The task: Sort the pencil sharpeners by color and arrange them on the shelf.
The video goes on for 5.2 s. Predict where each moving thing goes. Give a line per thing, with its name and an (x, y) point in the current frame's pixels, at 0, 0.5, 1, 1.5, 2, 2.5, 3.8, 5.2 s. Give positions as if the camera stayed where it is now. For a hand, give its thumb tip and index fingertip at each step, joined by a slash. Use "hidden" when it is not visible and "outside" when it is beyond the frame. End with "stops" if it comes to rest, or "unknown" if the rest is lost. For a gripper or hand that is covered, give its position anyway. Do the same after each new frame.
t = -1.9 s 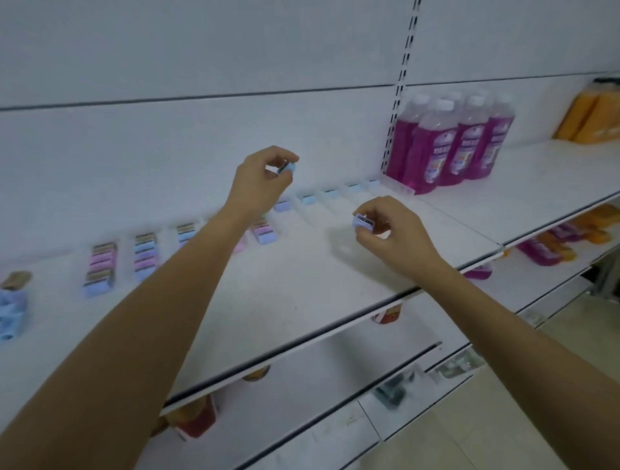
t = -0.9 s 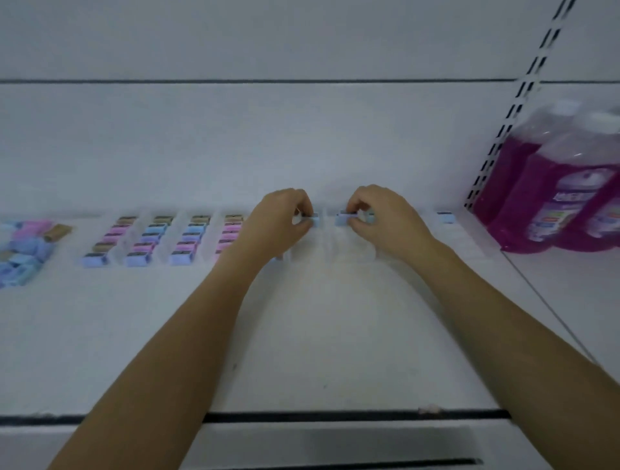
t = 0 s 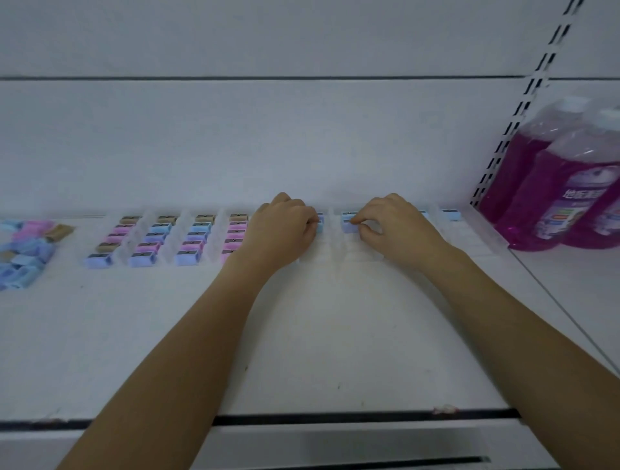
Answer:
light blue pencil sharpener: hidden hidden hidden hidden outside outside outside (138, 252)
brown pencil sharpener: hidden hidden hidden hidden hidden hidden outside (237, 300)
left hand: (312, 212)/(312, 216) (312, 215)/(316, 216) (308, 208)/(313, 206) (221, 161)/(228, 149) outside outside outside (176, 257)/(156, 248)
right hand: (359, 222)/(351, 223) (359, 222)/(349, 223) (380, 204)/(361, 195) (294, 236)/(278, 224) outside outside outside (235, 303)/(230, 275)

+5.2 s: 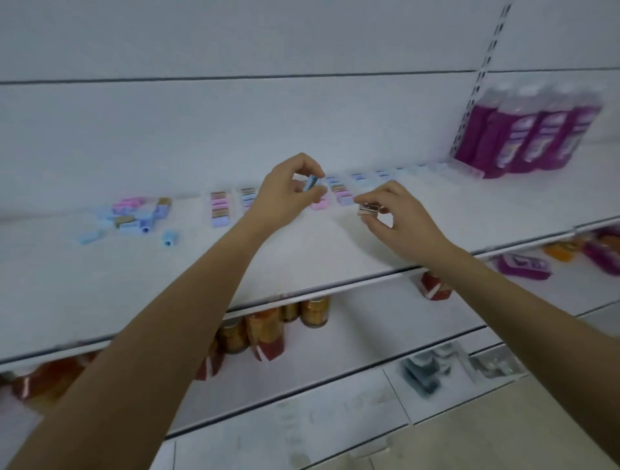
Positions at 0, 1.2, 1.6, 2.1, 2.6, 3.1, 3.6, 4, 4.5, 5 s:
light blue pencil sharpener: (310, 183) (408, 139) (413, 162) (412, 175) stops
brown pencil sharpener: (368, 209) (437, 148) (431, 157) (428, 174) stops
left hand: (324, 188)/(321, 179) (409, 141)/(408, 138) (409, 163)/(408, 160) (411, 168)/(405, 170) (409, 166)/(404, 168) (408, 166)/(404, 167) (408, 158)/(403, 158) (363, 132)/(359, 128) (129, 146)/(123, 131) (53, 249)/(54, 227)
right hand: (364, 213)/(355, 198) (436, 150)/(432, 149) (428, 159)/(425, 157) (429, 170)/(422, 172) (435, 167)/(423, 169) (435, 167)/(424, 169) (439, 158)/(425, 156) (416, 161)/(399, 154) (252, 237)/(227, 217) (163, 239)/(143, 228)

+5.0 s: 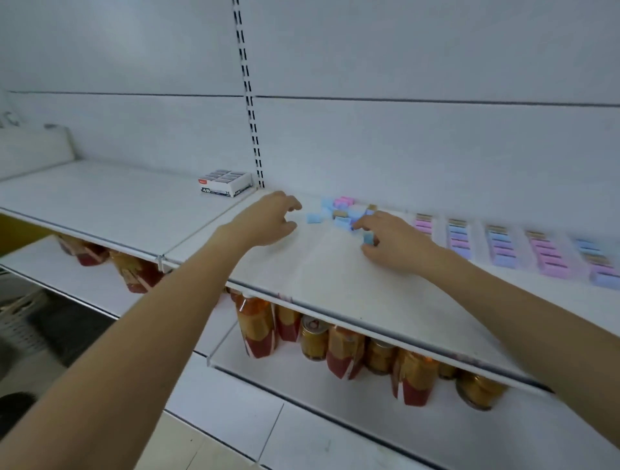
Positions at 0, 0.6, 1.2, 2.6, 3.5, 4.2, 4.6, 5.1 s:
light blue pencil sharpener: (314, 219) (332, 207) (328, 180) outside outside outside outside outside
light blue pencil sharpener: (369, 238) (358, 222) (361, 204) outside outside outside outside outside
left hand: (293, 220)/(298, 205) (333, 209)/(332, 203) (328, 191)/(334, 172) outside outside outside outside outside
right hand: (363, 241)/(351, 225) (356, 229)/(346, 208) (353, 212)/(351, 191) outside outside outside outside outside

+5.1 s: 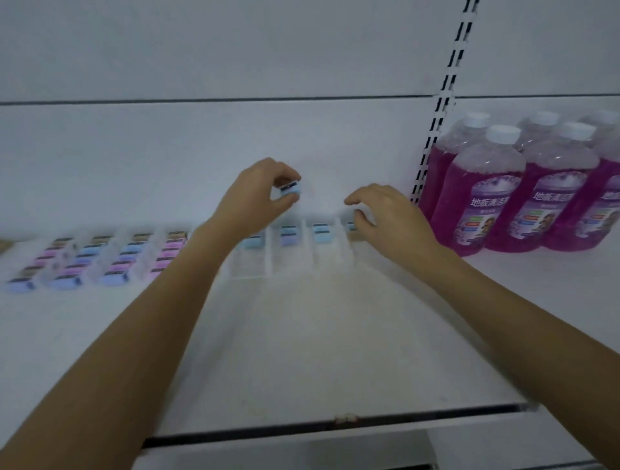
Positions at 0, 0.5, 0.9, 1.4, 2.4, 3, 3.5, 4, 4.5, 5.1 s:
light blue pencil sharpener: (290, 188) (252, 246) (255, 252) (255, 251) hidden hidden hidden hidden hidden hidden
left hand: (296, 191)/(296, 175) (251, 244)/(246, 239) (250, 243)/(250, 244) (250, 233)/(253, 232) (28, 201)/(37, 185) outside outside outside outside outside
right hand: (359, 206)/(347, 199) (277, 250)/(266, 245) (283, 257)/(268, 254) (283, 257)/(268, 252) (156, 283)/(151, 273) outside outside outside outside outside

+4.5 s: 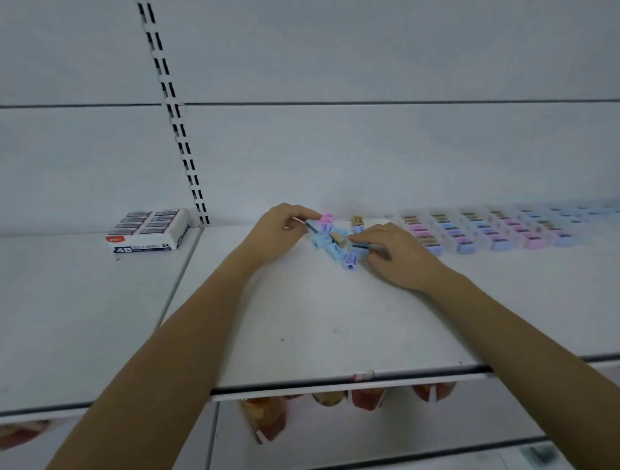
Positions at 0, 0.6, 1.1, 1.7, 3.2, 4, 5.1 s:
light blue pencil sharpener: (314, 226) (328, 221) (448, 187) outside (611, 226) stops
light blue pencil sharpener: (358, 248) (363, 238) (530, 219) outside outside stops
left hand: (298, 225)/(321, 214) (326, 227)/(330, 216) (444, 193)/(440, 179) outside/(615, 203) (607, 215)/(596, 214) (615, 221)/(603, 215) (519, 156)/(500, 150)
right hand: (372, 250)/(352, 235) (358, 245)/(352, 228) (493, 228)/(501, 213) outside outside outside (603, 223)/(579, 209)

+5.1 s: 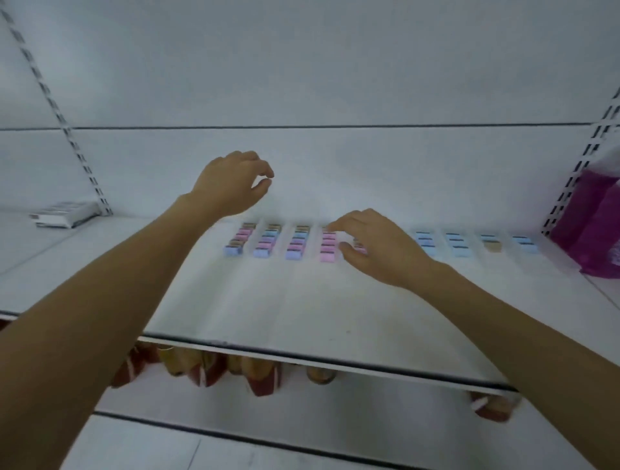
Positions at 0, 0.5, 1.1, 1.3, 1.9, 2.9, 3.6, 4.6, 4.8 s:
light blue pencil sharpener: hidden (142, 236) (162, 232) (161, 223) (154, 218) (153, 207) hidden (485, 223) (495, 237)
light blue pencil sharpener: hidden (147, 243) (149, 235) (150, 232) (153, 224) (171, 222) (425, 301) (536, 233) (537, 241)
lavender-blue pencil sharpener: (158, 250) (158, 250) (161, 249) (167, 245) (173, 246) (173, 246) (173, 246) hidden hidden
left hand: (269, 173)/(272, 168) (115, 232)/(132, 221) (158, 234)/(163, 229) (157, 222)/(163, 224) (150, 223)/(157, 213) (158, 215)/(153, 197) (391, 233)/(382, 253) (494, 227)/(491, 219) (501, 241)/(496, 230)
right hand: (340, 240)/(328, 225) (184, 251)/(179, 235) (156, 254)/(154, 252) (162, 250)/(156, 248) (169, 229)/(163, 208) (187, 229)/(182, 220) (424, 304)/(417, 287) (538, 233)/(523, 221) (549, 238)/(531, 229)

